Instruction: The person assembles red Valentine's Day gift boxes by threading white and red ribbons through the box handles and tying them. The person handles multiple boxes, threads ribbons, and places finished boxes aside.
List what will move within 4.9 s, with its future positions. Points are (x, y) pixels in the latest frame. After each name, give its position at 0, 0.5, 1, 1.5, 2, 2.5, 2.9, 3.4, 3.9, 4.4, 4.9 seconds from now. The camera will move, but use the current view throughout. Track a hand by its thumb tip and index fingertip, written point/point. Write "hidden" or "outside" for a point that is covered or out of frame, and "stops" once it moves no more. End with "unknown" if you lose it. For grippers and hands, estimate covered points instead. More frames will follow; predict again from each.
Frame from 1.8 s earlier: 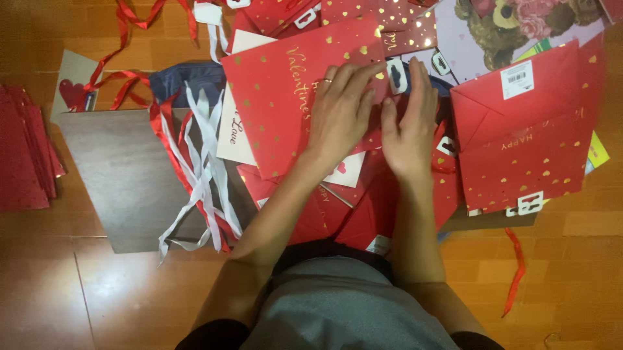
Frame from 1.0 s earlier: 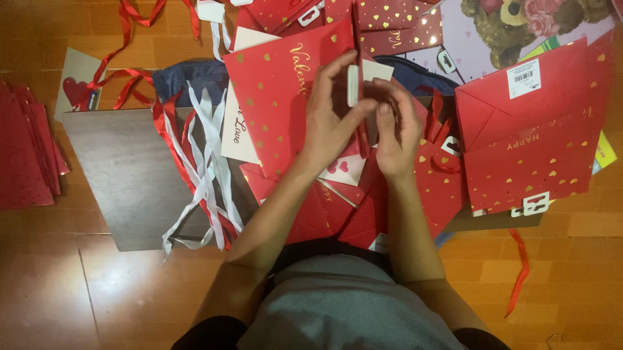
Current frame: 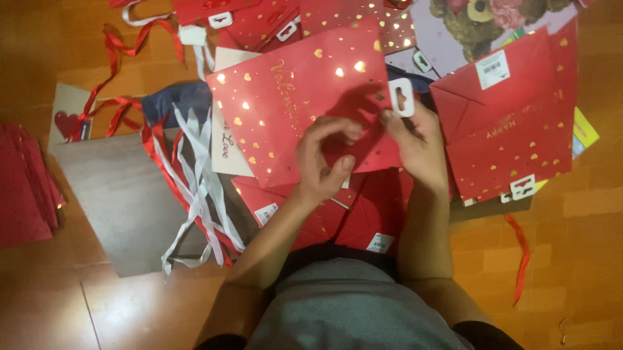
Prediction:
red Valentine's gift bag with gold hearts: (304, 105) (474, 90) (580, 114) (540, 132) (550, 146) (542, 132) (520, 126) stops
cream 'Packed with Love' gift bag: (230, 136) (230, 136) (230, 136) (230, 136) (230, 136) (230, 136) (294, 119) (293, 115) (287, 107) (283, 108) (276, 105)
white ribbon handle: hidden (342, 134) (342, 134) (342, 134) (342, 134) (342, 134) (342, 128) (343, 120) (343, 111) (304, 64) (319, 46)
left hand: (351, 155)/(343, 121) (448, 144)/(462, 120) (470, 103)/(485, 88) (479, 158)/(472, 135) (481, 182)/(451, 146) (454, 173)/(444, 123) (370, 145)/(372, 111) (350, 130)/(342, 113) (341, 104)/(338, 105) (286, 61)/(285, 46) (342, 92)/(327, 59)
right hand: (389, 116)/(386, 111) (500, 163)/(516, 153) (528, 196)/(549, 188) (573, 196)/(585, 178) (473, 134)/(541, 103) (459, 122)/(486, 96) (372, 132)/(378, 99) (363, 140)/(351, 102) (334, 124)/(342, 76) (330, 123)/(342, 80) (353, 90)/(350, 66)

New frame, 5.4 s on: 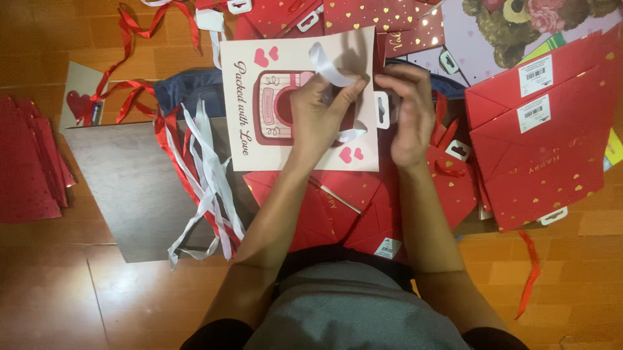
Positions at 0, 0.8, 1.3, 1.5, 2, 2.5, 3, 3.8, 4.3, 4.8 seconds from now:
white ribbon handle: (329, 70) (329, 75) (329, 75) (333, 77) (342, 82) (342, 80) (341, 78) (348, 99) (335, 84) (307, 74)
left hand: (359, 84)/(355, 77) (357, 89)/(356, 90) (357, 86)/(358, 85) (355, 85)/(360, 82) (356, 84)/(353, 76) (355, 82)/(349, 72) (355, 80)/(345, 66) (367, 123)/(349, 112) (361, 97)/(353, 97) (344, 93)/(344, 79)
right hand: (397, 101)/(382, 77) (370, 100)/(380, 83) (371, 99)/(379, 93) (381, 96)/(380, 92) (386, 92)/(380, 88) (383, 93)/(378, 89) (378, 94)/(380, 92) (380, 96)/(383, 82) (378, 112)/(378, 99) (387, 98)/(386, 93)

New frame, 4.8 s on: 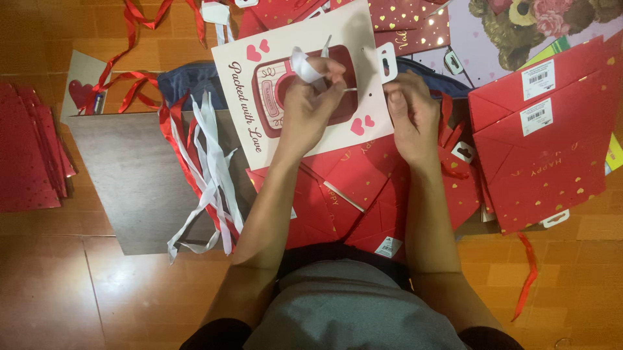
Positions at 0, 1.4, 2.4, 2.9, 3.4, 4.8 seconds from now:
cream 'Packed with Love' gift bag: (302, 87) (314, 102) (307, 90) (301, 89) (294, 82) (308, 86)
white ribbon handle: (306, 68) (345, 61) stops
white ribbon handle: hidden (365, 127) (359, 121) (311, 68) (352, 112) (331, 99)
left hand: (342, 88)/(343, 74) (376, 119)/(359, 107) (364, 116)/(364, 116) (341, 81)/(337, 68) (363, 105)/(366, 93) (359, 102)/(353, 101)
right hand: (385, 94)/(384, 89) (406, 119)/(395, 116) (347, 137)/(362, 99) (357, 136)/(374, 88) (391, 105)/(389, 88) (371, 111)/(385, 103)

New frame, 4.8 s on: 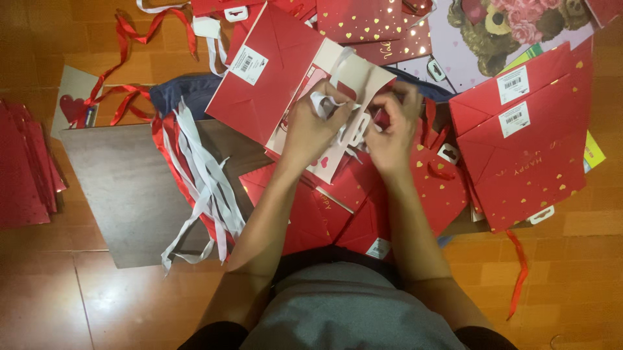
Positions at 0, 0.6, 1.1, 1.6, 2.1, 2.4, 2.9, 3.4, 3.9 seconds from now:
cream 'Packed with Love' gift bag: (300, 91) (299, 92) (300, 90) (300, 90) (299, 93) (300, 91) (294, 77) (303, 75) (304, 75)
white ribbon handle: (322, 103) (316, 104) (317, 103) (321, 105) (307, 106) (333, 139) (320, 119) (329, 118) (327, 118)
left hand: (350, 105)/(344, 105) (346, 97)/(342, 101) (349, 101)/(343, 104) (352, 104)/(343, 108) (332, 92)/(323, 94) (346, 146)/(340, 122) (328, 111)/(326, 98) (357, 111)/(348, 93) (350, 107)/(349, 103)

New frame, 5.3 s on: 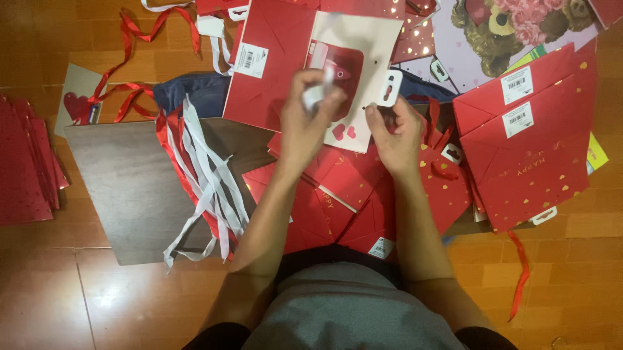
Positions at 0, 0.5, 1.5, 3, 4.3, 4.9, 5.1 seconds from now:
cream 'Packed with Love' gift bag: (311, 72) (380, 61) (485, 84) (575, 94) stops
white ribbon handle: (328, 63) (289, 49) outside (616, 111) (363, 171) (231, 143) (240, 152)
white ribbon handle: (313, 96) (288, 111) (524, 177) (516, 131) (365, 171) (224, 157) (229, 163)
left hand: (338, 90)/(325, 83) (318, 93)/(310, 93) (559, 169)/(589, 148) (539, 133)/(556, 104) (366, 172)/(380, 148) (229, 183)/(234, 161) (228, 182)/(229, 162)
right hand: (373, 109)/(375, 104) (428, 133)/(439, 116) (537, 187)/(548, 179) (524, 147)/(532, 130) (364, 179)/(350, 165) (271, 113)/(256, 80) (252, 118)/(244, 73)

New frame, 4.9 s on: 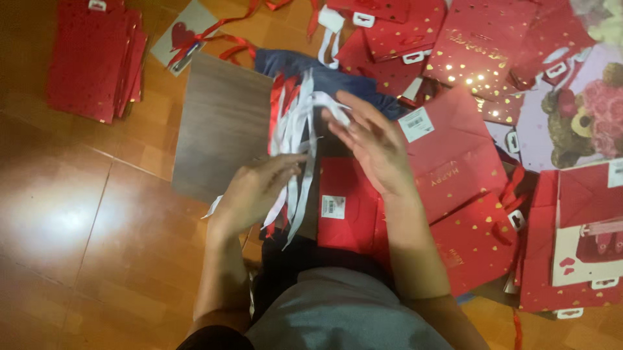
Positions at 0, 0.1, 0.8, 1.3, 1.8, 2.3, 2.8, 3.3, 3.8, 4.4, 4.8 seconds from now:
red 'Happy Valentine's' gift bag with red handle: (443, 160) (443, 160) (429, 154) (425, 150) (389, 132) (373, 128) (375, 121) (369, 121) stops
red ribbon handle: hidden hidden hidden hidden (442, 154) (441, 148) (440, 141) (417, 128) (433, 109) (423, 115) (432, 120)
left hand: (291, 173)/(302, 157) (292, 172)/(298, 156) (396, 169)/(407, 139) (423, 134)/(433, 97) (381, 105)/(382, 69) (440, 141)/(441, 134) (450, 135)/(443, 135) (391, 96)/(415, 87) (440, 162)/(451, 126) (440, 136)/(440, 131) (448, 138)/(444, 132)
right hand: (352, 129)/(345, 98) (334, 127)/(338, 90) (408, 139)/(414, 115) (448, 146)/(459, 128) (461, 150)/(472, 130) (460, 142)/(471, 109) (417, 150)/(455, 106) (420, 147)/(455, 102) (449, 134)/(471, 109) (464, 139)/(465, 123) (449, 146)/(458, 136)

